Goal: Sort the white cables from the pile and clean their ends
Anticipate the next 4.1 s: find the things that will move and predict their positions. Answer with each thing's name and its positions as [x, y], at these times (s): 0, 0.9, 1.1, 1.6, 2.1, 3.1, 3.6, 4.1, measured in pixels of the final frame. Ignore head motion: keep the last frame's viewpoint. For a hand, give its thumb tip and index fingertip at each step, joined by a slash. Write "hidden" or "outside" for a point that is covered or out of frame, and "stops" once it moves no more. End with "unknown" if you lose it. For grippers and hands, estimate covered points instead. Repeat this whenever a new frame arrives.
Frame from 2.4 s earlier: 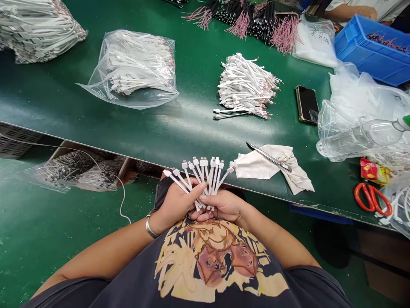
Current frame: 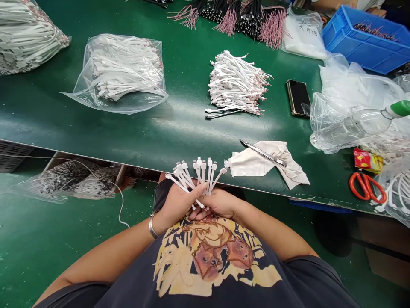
bunch of white cables: [196, 181] [201, 188] [201, 188] [191, 196] [184, 185] [123, 99] [131, 113] [132, 105]
left hand: [207, 185]/[205, 187] [209, 187]/[210, 192] [212, 191]/[213, 192] [209, 212]/[204, 212] [183, 209]/[208, 191] [109, 97]/[110, 98] [123, 106]/[123, 103] [120, 101]/[109, 97]
right hand: [190, 192]/[183, 195] [205, 215]/[190, 221] [211, 225]/[192, 224] [184, 227]/[184, 227] [186, 212]/[184, 210] [203, 207]/[198, 206] [210, 215]/[203, 212] [216, 219]/[208, 215]

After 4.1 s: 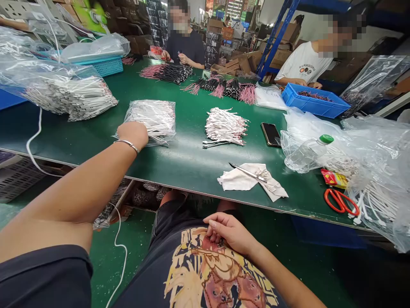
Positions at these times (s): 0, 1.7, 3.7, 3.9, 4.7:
left hand: [148, 136]/[141, 134] [187, 176]/[188, 171] [185, 177]/[189, 172] [185, 176]/[189, 171] [213, 149]/[216, 148]

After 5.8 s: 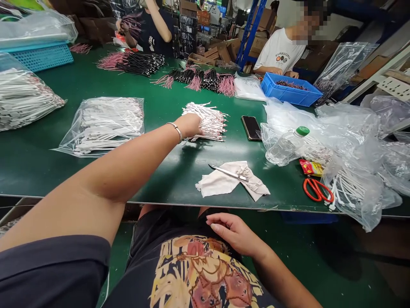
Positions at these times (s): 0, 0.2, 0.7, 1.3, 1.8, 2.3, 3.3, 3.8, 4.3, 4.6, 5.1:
bunch of white cables: hidden hidden hidden [199, 137] [199, 138] [194, 137] [179, 142] [173, 139] [185, 159] [183, 159] [177, 161]
left hand: [202, 134]/[197, 130] [196, 139]/[195, 134] [197, 137]/[198, 130] [200, 132]/[199, 128] [196, 138]/[195, 132] [186, 141]/[183, 137] [187, 138]/[184, 144] [182, 131]/[181, 141] [186, 170]/[178, 145] [147, 158]/[166, 158] [140, 158]/[159, 159]
right hand: [213, 226]/[206, 220] [210, 229]/[203, 223] [212, 230]/[204, 224] [200, 151]/[197, 140] [202, 143]/[203, 136] [195, 142]/[199, 139] [189, 145]/[179, 142] [164, 167]/[167, 149] [172, 156]/[168, 164] [166, 154]/[159, 165] [151, 166]/[150, 166]

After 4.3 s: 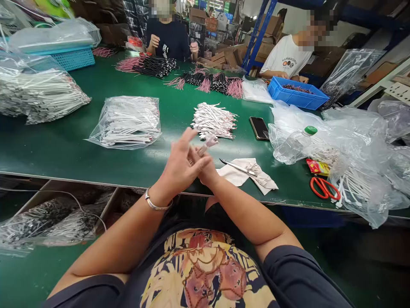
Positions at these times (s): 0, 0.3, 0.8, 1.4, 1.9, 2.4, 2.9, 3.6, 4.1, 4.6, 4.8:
bunch of white cables: [204, 150] [202, 150] [196, 152] [194, 155] [188, 166] [189, 200] [195, 197] [194, 199] [194, 199] [191, 200] [190, 200]
left hand: [207, 157]/[199, 136] [169, 148]/[186, 148] [163, 148]/[180, 149] [142, 152]/[159, 145] [120, 166]/[159, 152] [200, 189]/[207, 192] [192, 202]/[193, 204] [192, 200]/[193, 205] [197, 202]/[192, 207] [191, 201]/[190, 205] [195, 201]/[193, 208]
right hand: [190, 147]/[186, 155] [188, 144]/[181, 153] [175, 153]/[174, 154] [176, 159]/[170, 161] [172, 177]/[169, 184] [182, 223]/[178, 232] [189, 215]/[186, 222] stops

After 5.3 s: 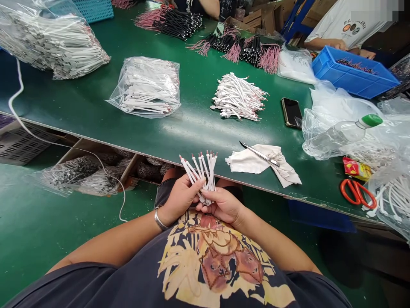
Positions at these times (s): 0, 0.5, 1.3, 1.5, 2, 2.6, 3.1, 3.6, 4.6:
bunch of white cables: [202, 177] [202, 177] [201, 179] [200, 179] [201, 179] [198, 179] [202, 181] [187, 174] [190, 170]
left hand: [205, 180]/[202, 184] [213, 180]/[210, 186] [209, 180]/[212, 185] [209, 179]/[213, 183] [215, 176]/[219, 178] [211, 175]/[220, 172] [215, 179]/[221, 175] [196, 167]/[201, 160] [198, 164]/[203, 159]
right hand: [200, 191]/[196, 193] [200, 192]/[196, 195] [200, 193]/[195, 197] [200, 194]/[196, 199] [199, 199]/[194, 205] [209, 196]/[200, 196] [191, 211]/[189, 216] [206, 198]/[205, 193] [216, 182]/[213, 191]

